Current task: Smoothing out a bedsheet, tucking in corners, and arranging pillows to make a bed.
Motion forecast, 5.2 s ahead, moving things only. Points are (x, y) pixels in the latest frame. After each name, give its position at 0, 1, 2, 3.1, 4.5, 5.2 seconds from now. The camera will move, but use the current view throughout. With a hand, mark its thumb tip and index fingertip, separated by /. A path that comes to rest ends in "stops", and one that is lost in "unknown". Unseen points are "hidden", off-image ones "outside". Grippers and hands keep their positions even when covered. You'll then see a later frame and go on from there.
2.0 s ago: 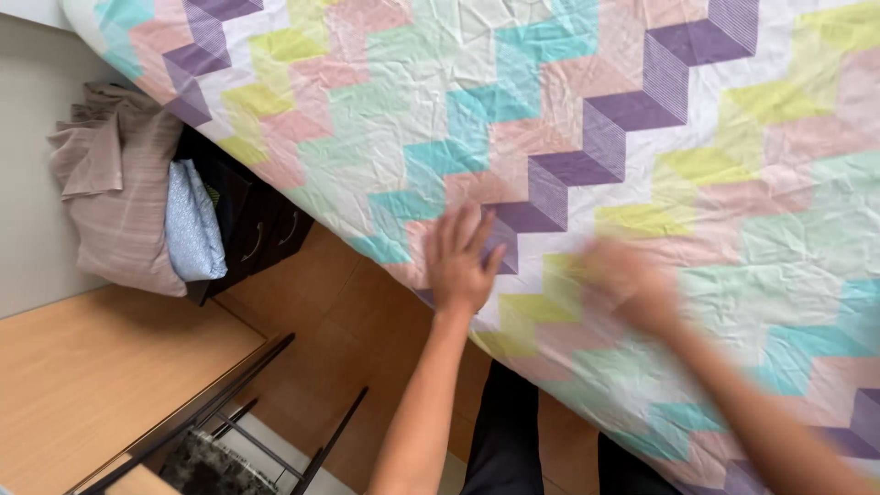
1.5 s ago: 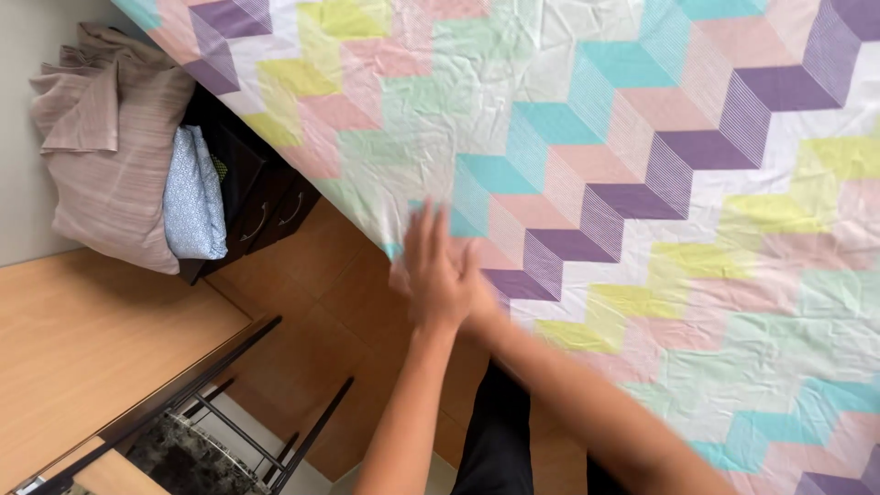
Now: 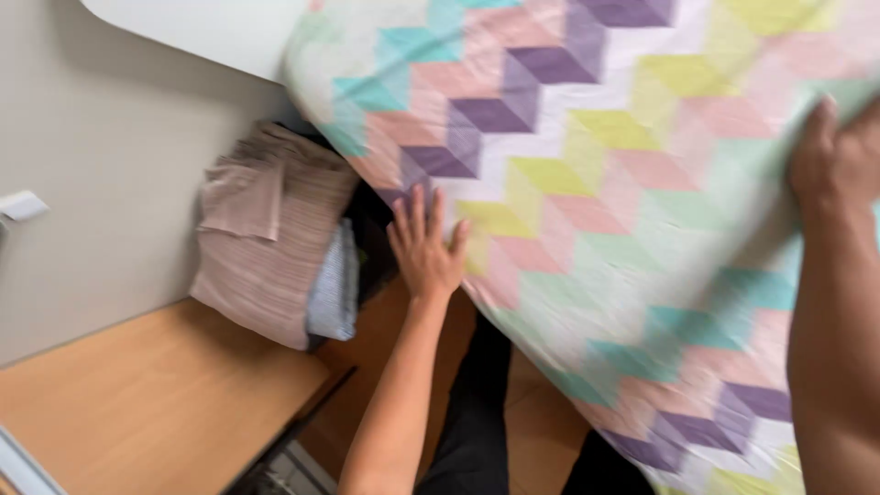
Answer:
left hand: (467, 221)/(441, 188) (307, 121)/(287, 99) (589, 279)/(601, 238) outside outside outside

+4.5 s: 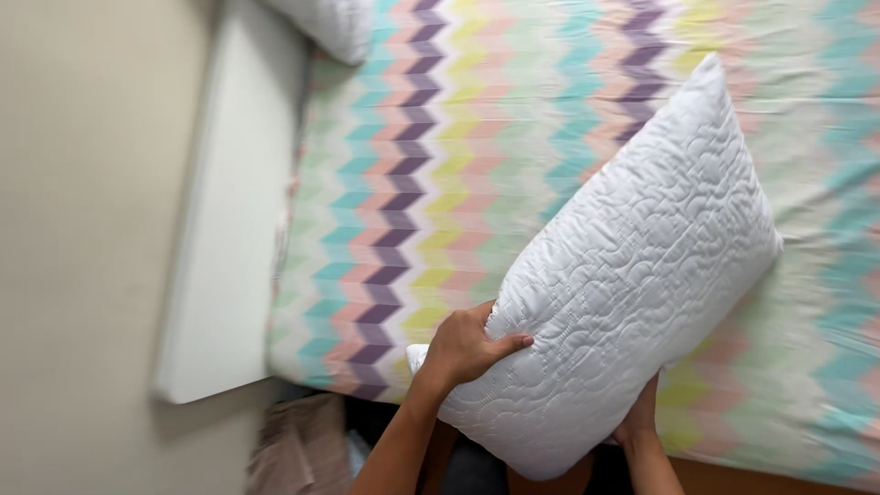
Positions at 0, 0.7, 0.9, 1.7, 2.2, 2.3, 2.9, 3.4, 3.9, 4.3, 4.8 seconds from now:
white quilted pillow: (612, 282) (296, 208) (283, 205) (286, 205) (331, 198) stops
left hand: (530, 343)/(508, 323) (218, 310)/(160, 270) (196, 307)/(150, 285) (232, 260)/(179, 234) (644, 421)/(646, 372) (765, 490)/(781, 440) outside outside outside outside outside
right hand: (643, 349)/(614, 337) (309, 331)/(341, 304) (362, 331)/(381, 322) (489, 324)/(511, 287) outside/(719, 471) outside outside outside outside outside outside

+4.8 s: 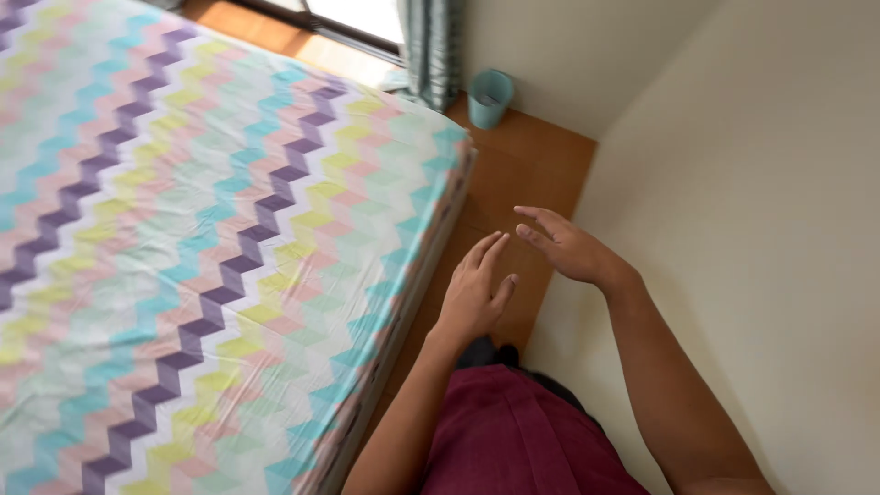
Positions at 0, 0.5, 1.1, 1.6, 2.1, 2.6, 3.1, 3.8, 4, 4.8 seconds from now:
left hand: (511, 279)/(501, 235) (459, 65)/(442, 48) outside outside outside outside outside outside outside outside/(26, 4)
right hand: (519, 230)/(517, 211) (512, 58)/(507, 48) outside outside outside outside outside outside outside outside

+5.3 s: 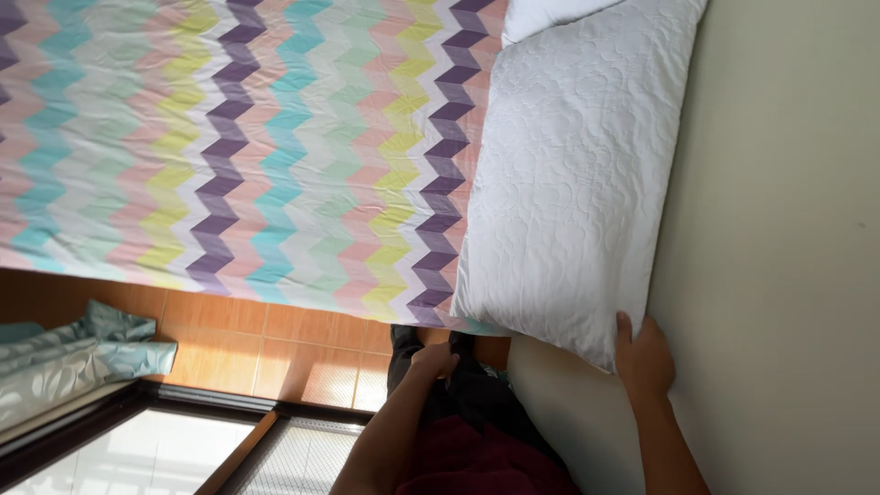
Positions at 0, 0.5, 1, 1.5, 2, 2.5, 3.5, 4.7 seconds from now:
white quilted pillow: (575, 179) (620, 160) (620, 160) hidden hidden hidden hidden hidden
left hand: (443, 364)/(443, 359) (280, 363)/(276, 348) outside outside outside outside outside outside
right hand: (618, 315)/(639, 319) (307, 343)/(311, 307) outside/(5, 366) outside outside outside outside outside

